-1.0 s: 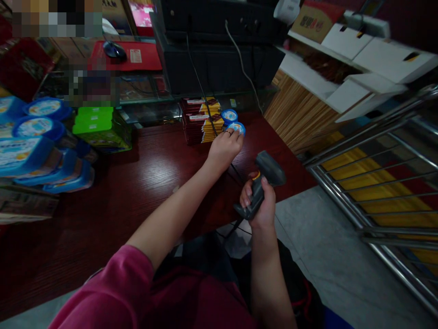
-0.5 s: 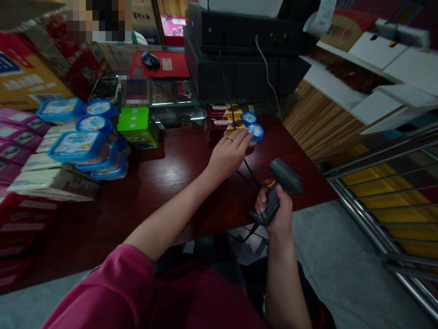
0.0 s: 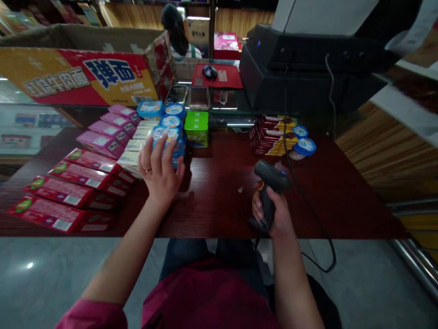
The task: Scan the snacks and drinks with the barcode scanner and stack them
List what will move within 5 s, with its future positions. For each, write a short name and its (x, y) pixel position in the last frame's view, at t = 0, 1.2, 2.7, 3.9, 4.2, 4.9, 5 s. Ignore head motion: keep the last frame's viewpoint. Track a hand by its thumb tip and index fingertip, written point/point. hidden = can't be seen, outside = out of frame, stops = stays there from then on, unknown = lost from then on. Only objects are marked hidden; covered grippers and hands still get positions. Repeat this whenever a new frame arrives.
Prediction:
black handheld barcode scanner: (269, 186) (253, 191) (347, 215) (370, 217) (363, 215) (296, 193) (272, 189)
rectangular snack tub with blue lid: (166, 140) (212, 167) (248, 175) (312, 167) (312, 164) stops
left hand: (182, 159)/(173, 140) (203, 165)/(210, 163) (253, 187)/(252, 168) (306, 178)/(313, 172) (304, 172)/(313, 168) (226, 174)/(242, 161) (206, 171)/(214, 155)
right hand: (265, 186)/(257, 189) (249, 196)/(242, 196) (343, 216)/(324, 211) (364, 217)/(345, 212) (358, 214)/(340, 211) (290, 196)/(279, 195) (268, 192)/(259, 193)

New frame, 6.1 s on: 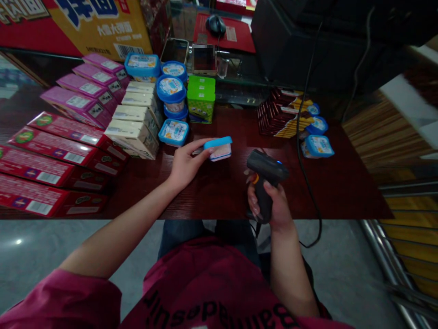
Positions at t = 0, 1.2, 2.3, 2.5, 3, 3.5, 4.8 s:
black handheld barcode scanner: (265, 175) (262, 176) (376, 195) (376, 194) (369, 191) (367, 191) (257, 173)
rectangular snack tub with blue lid: (218, 148) (217, 150) (353, 151) (350, 146) (335, 138) stops
rectangular snack tub with blue lid: (174, 133) (174, 133) (174, 133) (174, 133) (174, 133) (174, 133) (207, 146)
left hand: (215, 148)/(215, 142) (213, 147)/(213, 141) (347, 169)/(357, 156) (339, 160)/(359, 150) (326, 149)/(340, 141) (315, 155)/(339, 147) (206, 145)/(207, 135)
right hand: (262, 181)/(251, 180) (260, 180)/(248, 186) (376, 195)/(352, 192) (379, 194)/(354, 191) (366, 191)/(344, 188) (368, 191)/(343, 189) (254, 177)/(244, 180)

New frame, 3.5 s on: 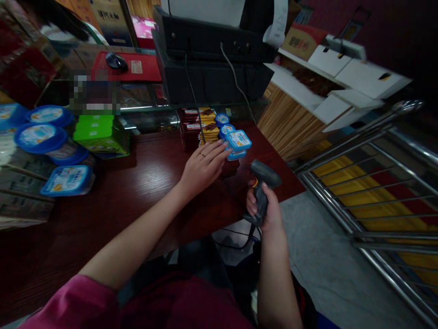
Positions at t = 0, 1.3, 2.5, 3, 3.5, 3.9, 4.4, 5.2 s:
black handheld barcode scanner: (264, 183) (157, 202) (157, 205) (248, 198) (275, 200) (270, 196) (236, 197) (147, 198)
rectangular snack tub with blue lid: (68, 181) (111, 186) (114, 189) (182, 184) (247, 173) (247, 166) stops
left hand: (221, 163)/(234, 152) (103, 187)/(109, 174) (112, 194)/(113, 182) (184, 204)/(187, 188) (246, 186)/(255, 178) (243, 178)/(251, 171) (192, 170)/(201, 162) (82, 155)/(55, 131)
right hand: (262, 183)/(252, 185) (151, 209)/(150, 213) (150, 214)/(150, 216) (244, 203)/(234, 200) (271, 205)/(260, 202) (267, 200)/(255, 199) (230, 202)/(223, 201) (139, 205)/(144, 207)

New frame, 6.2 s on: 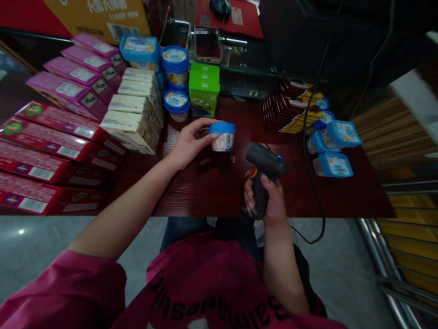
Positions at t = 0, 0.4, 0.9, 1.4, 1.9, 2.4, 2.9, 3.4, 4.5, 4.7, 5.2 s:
black handheld barcode scanner: (264, 170) (260, 170) (287, 173) (352, 189) (346, 183) (342, 182) (300, 166) (255, 164) (253, 165) stops
round snack cup with blue lid: (222, 136) (224, 138) (230, 139) (339, 106) (346, 104) (349, 105) (344, 107) stops
round snack cup with blue lid: (177, 104) (177, 104) (177, 104) (177, 104) (177, 104) (177, 104) (177, 104) (181, 103) (211, 129) (216, 134) (217, 134)
left hand: (221, 136)/(219, 124) (222, 136)/(221, 128) (233, 142)/(229, 131) (337, 111)/(354, 94) (339, 114)/(361, 103) (337, 111)/(360, 104) (233, 143)/(259, 126) (196, 117)/(183, 91) (213, 128)/(210, 113) (220, 133)/(217, 115) (220, 135)/(216, 114)
right hand: (260, 174)/(249, 176) (255, 174)/(246, 179) (282, 178)/(268, 177) (349, 190)/(328, 184) (344, 182)/(322, 178) (338, 182)/(318, 179) (300, 169)/(282, 168) (251, 166)/(242, 168) (248, 172)/(239, 172) stops

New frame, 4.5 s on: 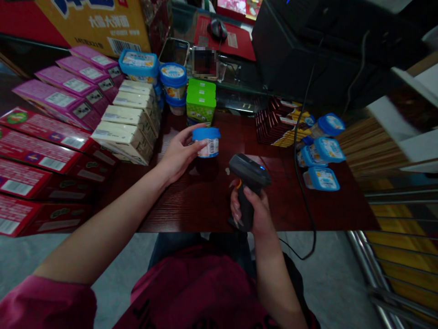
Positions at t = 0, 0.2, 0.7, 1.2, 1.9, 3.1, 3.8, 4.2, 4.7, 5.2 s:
black handheld barcode scanner: (247, 180) (246, 182) (247, 182) (309, 191) (318, 194) (324, 193) (298, 185) (271, 182) stops
round snack cup with blue lid: (206, 143) (211, 147) (212, 147) (251, 139) (330, 98) (324, 110) stops
green snack box: (200, 110) (200, 110) (200, 110) (200, 110) (200, 110) (200, 110) (200, 110) (199, 112) (213, 125) (231, 141)
left hand: (209, 142)/(206, 127) (215, 147)/(212, 129) (215, 148)/(212, 128) (250, 147)/(257, 126) (323, 103)/(343, 91) (310, 113)/(328, 110) (199, 135)/(204, 109) (200, 127)/(186, 105) (211, 130)/(207, 127) (222, 137)/(225, 140)
right hand: (242, 188)/(233, 186) (241, 189)/(233, 190) (243, 189)/(233, 190) (304, 192)/(289, 190) (315, 193)/(296, 188) (322, 193)/(303, 190) (294, 188)/(279, 187) (265, 185)/(255, 185) (265, 189)/(253, 188) (266, 191)/(254, 191)

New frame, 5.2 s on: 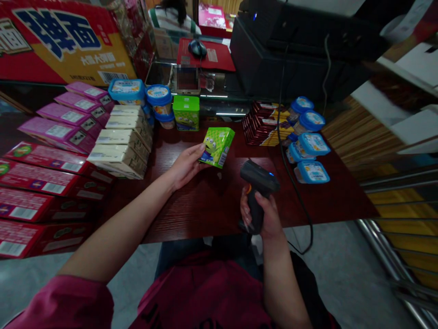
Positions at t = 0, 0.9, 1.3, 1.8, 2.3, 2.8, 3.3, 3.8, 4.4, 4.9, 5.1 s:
green snack box: (217, 147) (219, 140) (233, 124) (237, 114) stops
green snack box: (186, 115) (186, 115) (186, 115) (186, 115) (186, 115) (194, 118) (207, 132) (215, 145) (216, 146) (235, 134) (235, 124)
left hand: (208, 144)/(212, 147) (214, 148)/(205, 137) (224, 133)/(221, 123) (230, 124)/(226, 111) (194, 137)/(186, 117) (190, 133)/(180, 119) (202, 140)/(197, 128) (208, 146)/(211, 148) (209, 148)/(210, 145) (227, 142)/(224, 131) (226, 133)/(225, 122)

